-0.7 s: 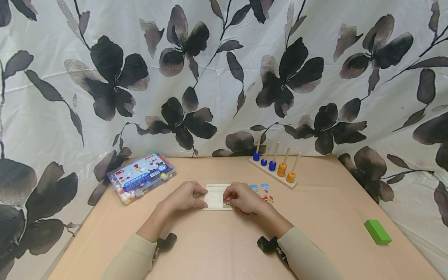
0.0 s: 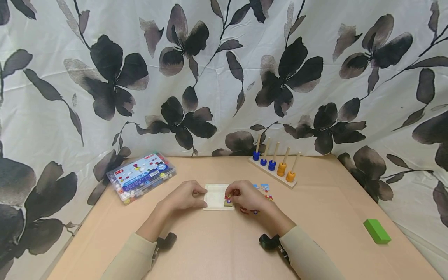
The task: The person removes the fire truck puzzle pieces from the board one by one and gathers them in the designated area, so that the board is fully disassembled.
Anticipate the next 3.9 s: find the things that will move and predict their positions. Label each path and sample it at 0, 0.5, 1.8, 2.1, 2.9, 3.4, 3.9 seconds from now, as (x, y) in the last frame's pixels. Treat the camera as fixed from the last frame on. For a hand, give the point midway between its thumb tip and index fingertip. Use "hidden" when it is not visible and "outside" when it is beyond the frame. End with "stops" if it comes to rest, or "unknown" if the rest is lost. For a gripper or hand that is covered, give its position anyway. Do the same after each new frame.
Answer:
fire truck puzzle piece with wheel: (228, 202) (233, 200) (247, 199) (253, 201) (262, 204) (269, 207) hidden
right hand: (227, 199) (231, 197) (247, 197) (252, 199) (262, 200) (267, 204) unknown

